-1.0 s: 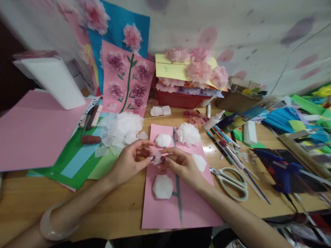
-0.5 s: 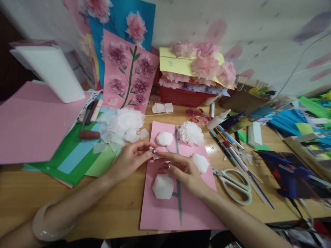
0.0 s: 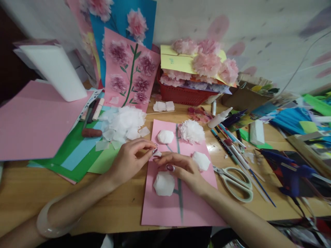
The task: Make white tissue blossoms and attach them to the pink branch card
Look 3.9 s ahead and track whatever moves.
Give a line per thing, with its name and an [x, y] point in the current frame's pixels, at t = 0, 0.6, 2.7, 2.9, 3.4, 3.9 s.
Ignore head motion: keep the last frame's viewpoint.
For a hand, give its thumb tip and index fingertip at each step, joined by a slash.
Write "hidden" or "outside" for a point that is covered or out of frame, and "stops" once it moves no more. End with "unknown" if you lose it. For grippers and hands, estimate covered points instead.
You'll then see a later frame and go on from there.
small white tissue petal: [156, 153] [154, 148] [153, 165] [149, 160] [153, 145] [118, 113]
blue hot glue gun: [292, 172] [292, 172] [319, 192] [309, 188] [293, 170] [293, 170]
left hand: [152, 149]/[156, 150] [151, 146]/[154, 148] [157, 175]/[149, 160] [149, 170]/[144, 157] [152, 149]/[149, 144] [118, 120]/[117, 118]
right hand: [166, 167]/[158, 165] [180, 155]/[169, 157] outside/[320, 207] [314, 192]/[290, 172] [242, 143]/[236, 144] [186, 114]/[181, 112]

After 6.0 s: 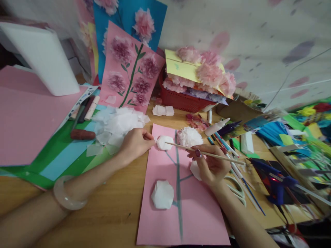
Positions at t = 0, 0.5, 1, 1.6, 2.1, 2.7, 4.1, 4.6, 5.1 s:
pink branch card: [179, 183] [179, 183] [179, 183] [179, 183] [180, 187] [182, 177] [182, 163] stops
thin wooden stick: [205, 153] [195, 138] [155, 117] [148, 113] [199, 153] [261, 203] [223, 120] [244, 117] [281, 97]
small white tissue petal: [155, 141] [155, 143] [156, 143] [155, 143] [153, 154] stops
left hand: [152, 143]/[152, 143] [148, 154]/[150, 154] [150, 164]/[152, 165] [151, 164]/[152, 162] [148, 208]/[150, 176] [162, 204]/[157, 173] [168, 188]/[162, 176] [170, 189]/[162, 175] [183, 130]/[169, 132]
right hand: [195, 154]/[194, 150] [198, 135]/[193, 137] [154, 119]/[155, 123] [145, 117]/[149, 121] [235, 178]/[221, 171] [238, 202]/[234, 199] [217, 122]/[221, 125] [244, 114]/[259, 113] [259, 113]/[275, 108]

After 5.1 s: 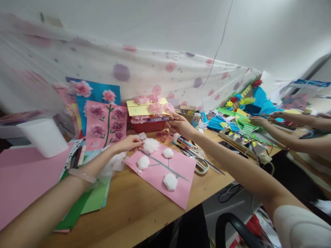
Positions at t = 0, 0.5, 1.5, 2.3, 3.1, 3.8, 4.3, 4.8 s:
thin wooden stick: [171, 117] [173, 113] hidden hidden hidden [209, 113] hidden hidden
left hand: [148, 144]/[141, 149] [174, 98]/[171, 102] [191, 130]/[191, 130] [188, 123]/[199, 126] [159, 157]/[164, 158] [209, 126]/[202, 126] [185, 126]/[183, 127] [183, 128]/[185, 119]
right hand: [167, 125]/[173, 121] [164, 112]/[165, 116] [232, 122]/[232, 116] [198, 122]/[195, 116] [209, 121]/[204, 114] [196, 124]/[198, 121] [207, 116]/[206, 120] [213, 110]/[207, 119]

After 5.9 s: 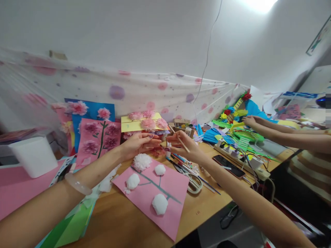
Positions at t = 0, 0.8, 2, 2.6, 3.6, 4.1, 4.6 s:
thin wooden stick: [179, 139] hidden hidden hidden [154, 207] [173, 217] [171, 219]
left hand: [154, 138]/[158, 139] [113, 158]/[127, 153] [183, 138]/[181, 138] [166, 140]/[167, 133] [81, 180]/[86, 175] unknown
right hand: [167, 149]/[173, 141] [195, 127]/[197, 123] [210, 114]/[209, 123] [215, 122]/[197, 133] [151, 211]/[144, 205] [169, 228]/[161, 226] [167, 227]/[160, 226]

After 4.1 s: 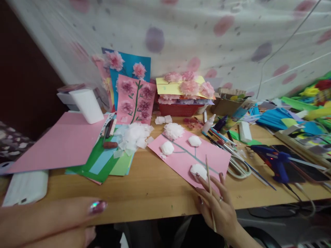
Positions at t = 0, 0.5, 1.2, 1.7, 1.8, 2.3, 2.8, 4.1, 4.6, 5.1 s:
thin wooden stick: [210, 193] [207, 194] [217, 185] [185, 173] [187, 176] [185, 179] [185, 179] [191, 179] [194, 161] [177, 159]
small white tissue petal: hidden hidden [129, 145] [161, 158] [161, 158] [160, 160] [160, 158] [163, 157] [166, 143] [158, 151]
right hand: [203, 199]/[196, 195] [201, 198]/[194, 194] [222, 182]/[210, 171] [200, 170]/[186, 173] [200, 172]/[186, 175] [197, 174]/[183, 177] [195, 173]/[182, 176] [202, 174]/[188, 175] [198, 151]/[187, 160] [189, 151]/[178, 166]

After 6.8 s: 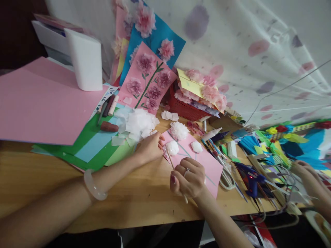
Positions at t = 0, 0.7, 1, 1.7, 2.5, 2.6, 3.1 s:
thin wooden stick: [176, 175] [177, 189] [192, 189] [209, 189] [214, 193] [214, 193] [209, 187]
small white tissue petal: [167, 151] [166, 153] [168, 154] [172, 156] stops
left hand: [159, 150]/[164, 142] [160, 150]/[163, 142] [160, 148]/[164, 142] [165, 168]/[156, 176] [95, 157]/[109, 136] [102, 133]/[101, 119] [107, 140]/[118, 120]
right hand: [172, 172]/[176, 184] [171, 199]/[178, 201] [206, 213]/[188, 200] [230, 192]/[209, 195] [225, 193]/[209, 193] [227, 194]/[210, 194] [221, 192]/[207, 195]

